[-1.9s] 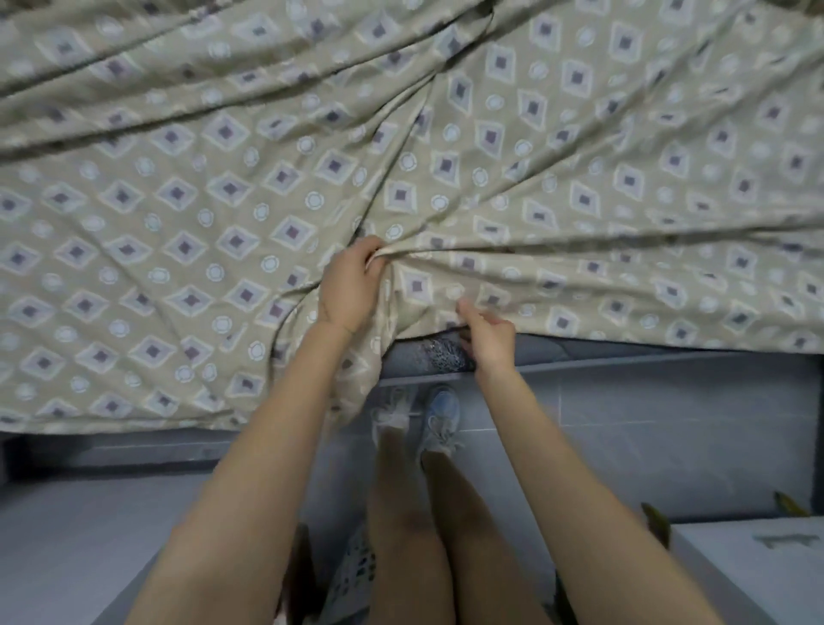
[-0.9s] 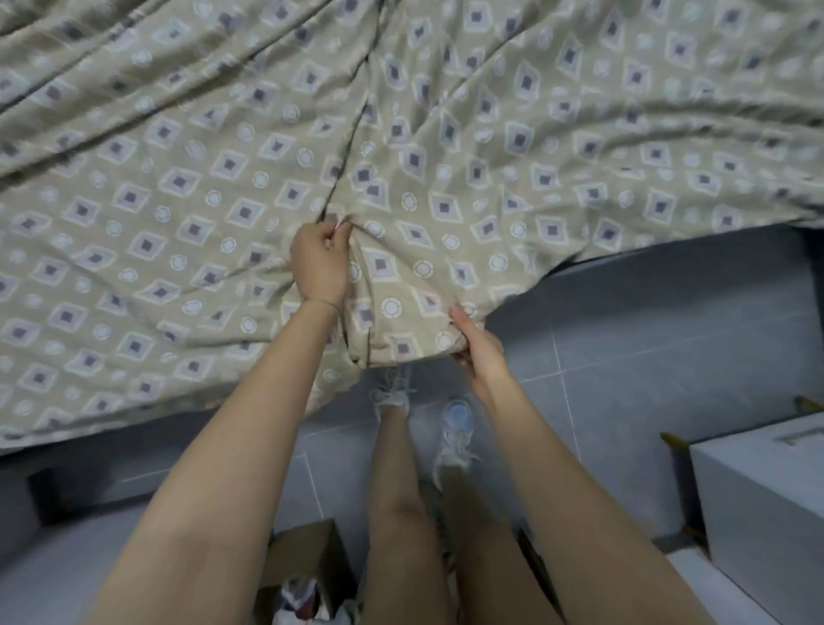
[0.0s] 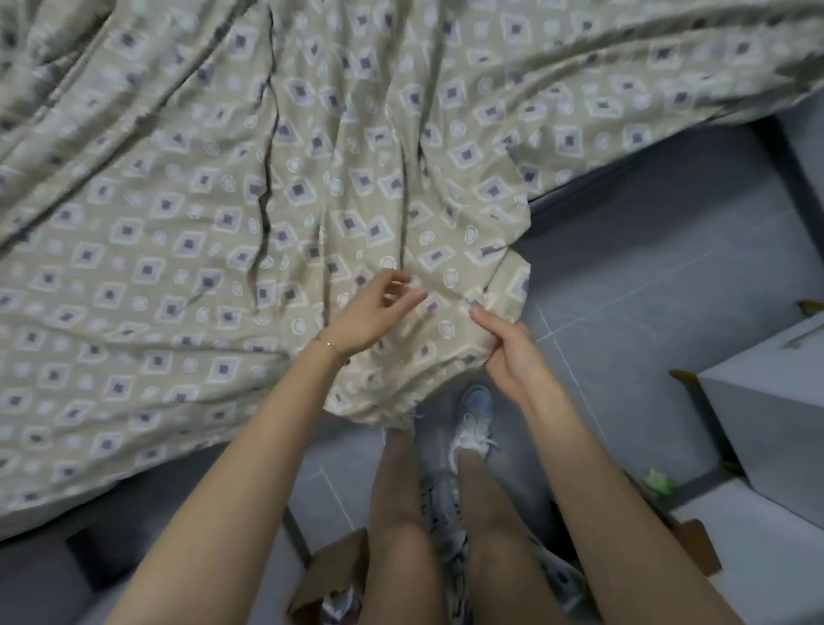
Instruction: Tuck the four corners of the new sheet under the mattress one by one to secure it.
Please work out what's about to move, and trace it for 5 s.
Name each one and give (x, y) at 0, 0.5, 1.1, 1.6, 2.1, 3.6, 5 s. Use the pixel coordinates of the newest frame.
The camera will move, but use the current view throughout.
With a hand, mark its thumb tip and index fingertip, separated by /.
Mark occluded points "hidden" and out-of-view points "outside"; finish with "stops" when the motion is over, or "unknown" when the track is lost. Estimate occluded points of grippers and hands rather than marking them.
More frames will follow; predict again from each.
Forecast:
beige diamond-patterned bed sheet: (270, 180) (291, 169) (349, 136) (404, 40) (450, 7) outside outside
left hand: (425, 292)/(418, 291) (444, 277)/(439, 296) (535, 260)/(502, 242) (509, 140)/(511, 151) (557, 134)/(547, 129) (616, 26)/(620, 36) (690, 28)/(672, 26)
right hand: (468, 309)/(462, 295) (519, 305)/(530, 305) (553, 307)/(553, 307) (608, 181)/(620, 185) (613, 108)/(610, 122) (684, 39)/(656, 34) (812, 51)/(810, 39)

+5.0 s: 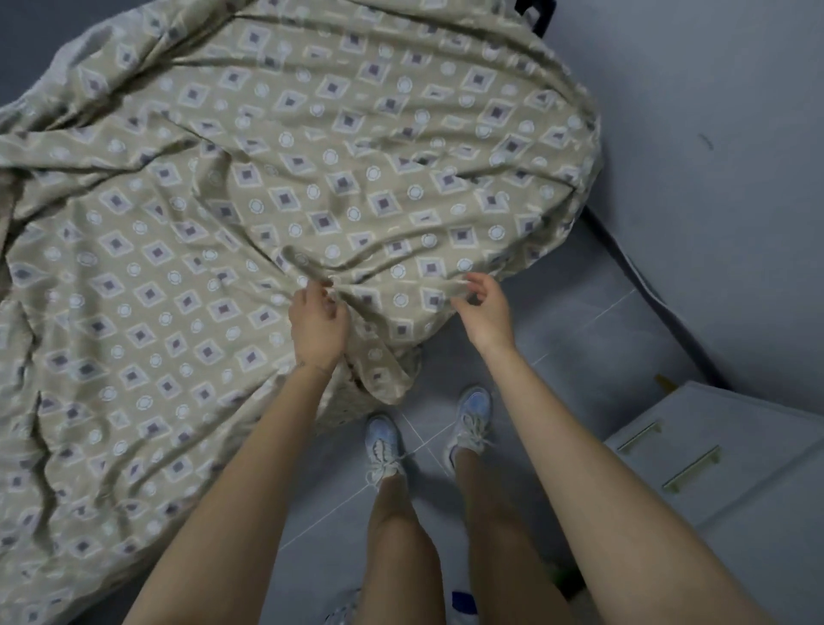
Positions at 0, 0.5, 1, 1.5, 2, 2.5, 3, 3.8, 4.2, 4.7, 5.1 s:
beige diamond-patterned bed sheet: (232, 238) (279, 191) (321, 118) (354, 91) (361, 80) (373, 73) (377, 86) (408, 93) (400, 113) (364, 117) (365, 139)
left hand: (338, 301)/(331, 293) (413, 267)/(410, 265) (475, 142)/(472, 138) (468, 105)/(465, 109) (501, 53)/(485, 41) (516, 28)/(511, 36) (548, 123)/(532, 103) (539, 129)/(525, 122) (544, 162)/(540, 162) (481, 171)/(469, 160) (501, 174)/(499, 180)
right hand: (455, 297)/(464, 276) (474, 249)/(474, 238) (528, 128)/(524, 120) (516, 92)/(526, 94) (524, 52)/(554, 45) (575, 73)/(576, 79) (567, 138)/(590, 138) (584, 155)/(594, 154) (608, 203)/(605, 200) (552, 138)/(561, 114) (583, 119)/(581, 121)

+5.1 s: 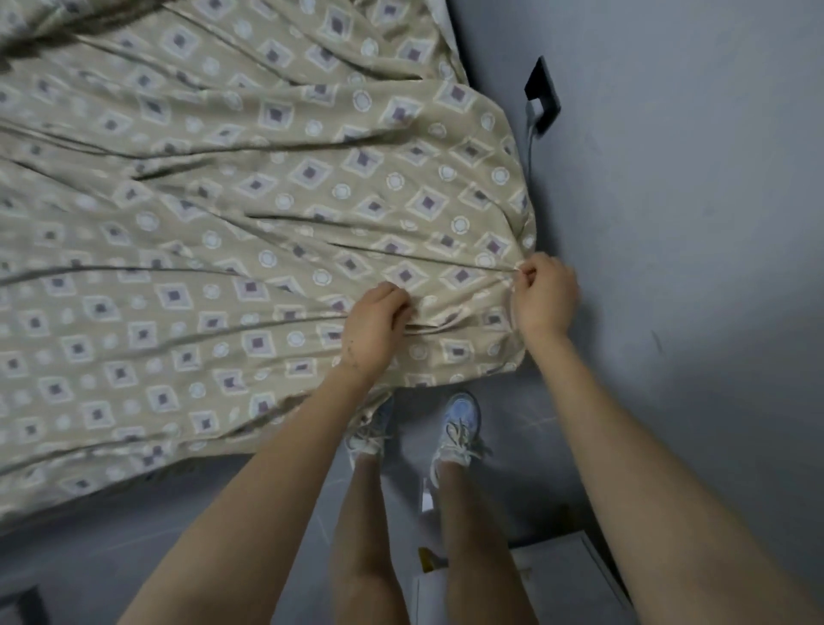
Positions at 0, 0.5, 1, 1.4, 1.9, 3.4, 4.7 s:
beige diamond-patterned bed sheet: (245, 225) (175, 261) (125, 303) (122, 314) (119, 330) outside outside
left hand: (404, 308)/(403, 311) (235, 398)/(234, 385) (183, 431)/(184, 430) (195, 444)/(195, 450) (175, 450)/(186, 448) outside outside
right hand: (524, 273)/(522, 273) (327, 371)/(325, 347) (280, 400)/(278, 392) (283, 402)/(283, 398) (251, 430)/(253, 416) outside/(7, 269) outside

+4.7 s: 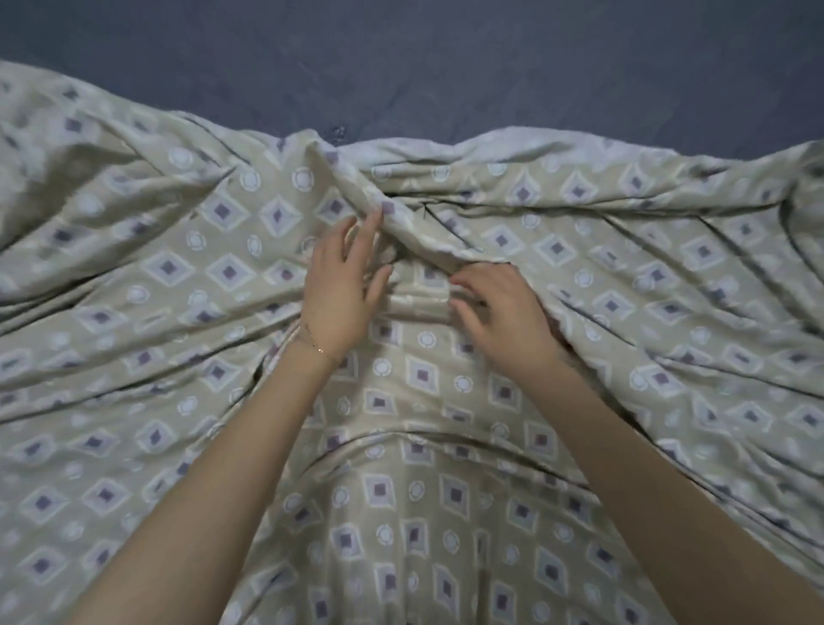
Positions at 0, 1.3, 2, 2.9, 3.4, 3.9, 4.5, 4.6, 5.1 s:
beige diamond-patterned bed sheet: (412, 361) (425, 292) (521, 312) (552, 243) (543, 257) (505, 242) (439, 330) (389, 301) (389, 301)
left hand: (386, 261)/(371, 210) (434, 44)/outside (657, 129)/(647, 88) (643, 11)/outside (648, 1)/outside (581, 132)/(571, 119) (397, 395)/(392, 348) (222, 574)/(230, 499) unknown
right hand: (454, 297)/(453, 283) (543, 41)/outside (745, 148)/(756, 152) outside (673, 79)/(687, 56) (677, 100)/(675, 89) (577, 404)/(578, 351) (524, 575)/(526, 478) unknown

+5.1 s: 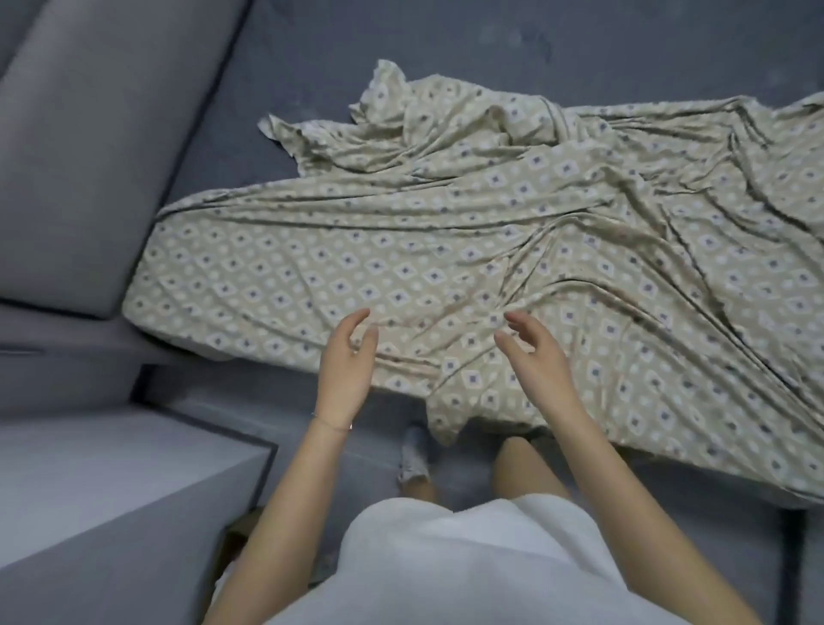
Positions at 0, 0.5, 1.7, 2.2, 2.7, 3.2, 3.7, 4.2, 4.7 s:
beige diamond-patterned bed sheet: (547, 258) (547, 258) (338, 201) (325, 169) (306, 137) (299, 139) (290, 149) (275, 153) (268, 153)
left hand: (372, 326)/(371, 309) (276, 302)/(280, 287) (304, 173)/(299, 180) (264, 114)/(262, 108) (248, 106)/(246, 100) (232, 88)/(232, 94) (226, 147)/(224, 137) (219, 146)/(212, 137) (203, 162)/(192, 158)
right hand: (498, 329)/(504, 309) (376, 269)/(384, 249) (316, 159)/(328, 138) (303, 112)/(306, 108) (267, 92)/(275, 62) (279, 122)/(283, 125) (250, 131)/(258, 129) (240, 122)/(243, 129) (205, 139)/(204, 133)

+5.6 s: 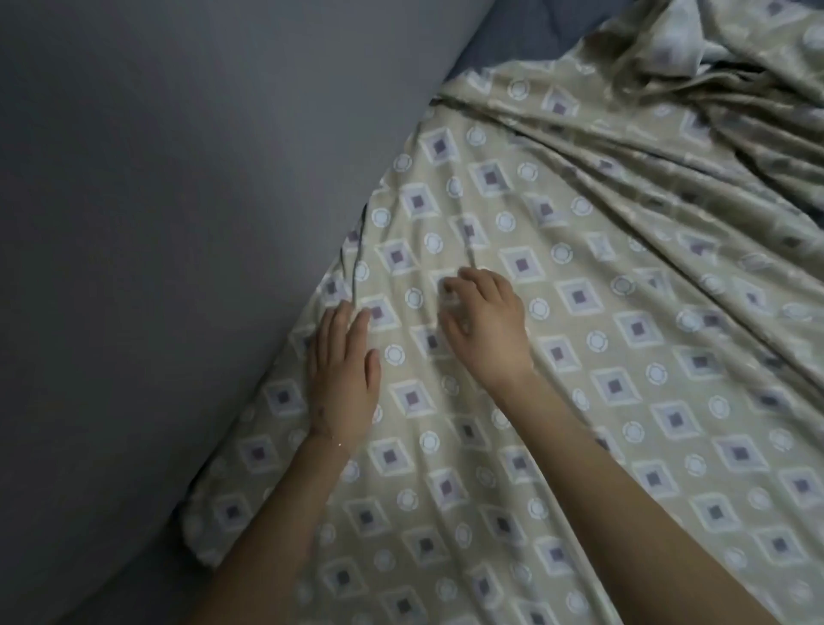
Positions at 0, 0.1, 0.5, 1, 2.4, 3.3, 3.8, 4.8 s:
beige diamond-patterned bed sheet: (560, 322) (542, 345) (525, 368) (525, 439) (454, 556) (560, 539) (647, 543) outside
left hand: (368, 351)/(361, 315) (352, 394)/(333, 359) (313, 369)/(282, 336) (281, 537)/(264, 503) (241, 575)/(205, 536) (464, 577)/(467, 534) (637, 591)/(631, 550) outside
right hand: (449, 315)/(448, 293) (440, 359)/(447, 343) (384, 392)/(392, 339) (372, 517)/(374, 482) (309, 587)/(311, 525) (558, 620)/(572, 590) (706, 624)/(734, 618) outside

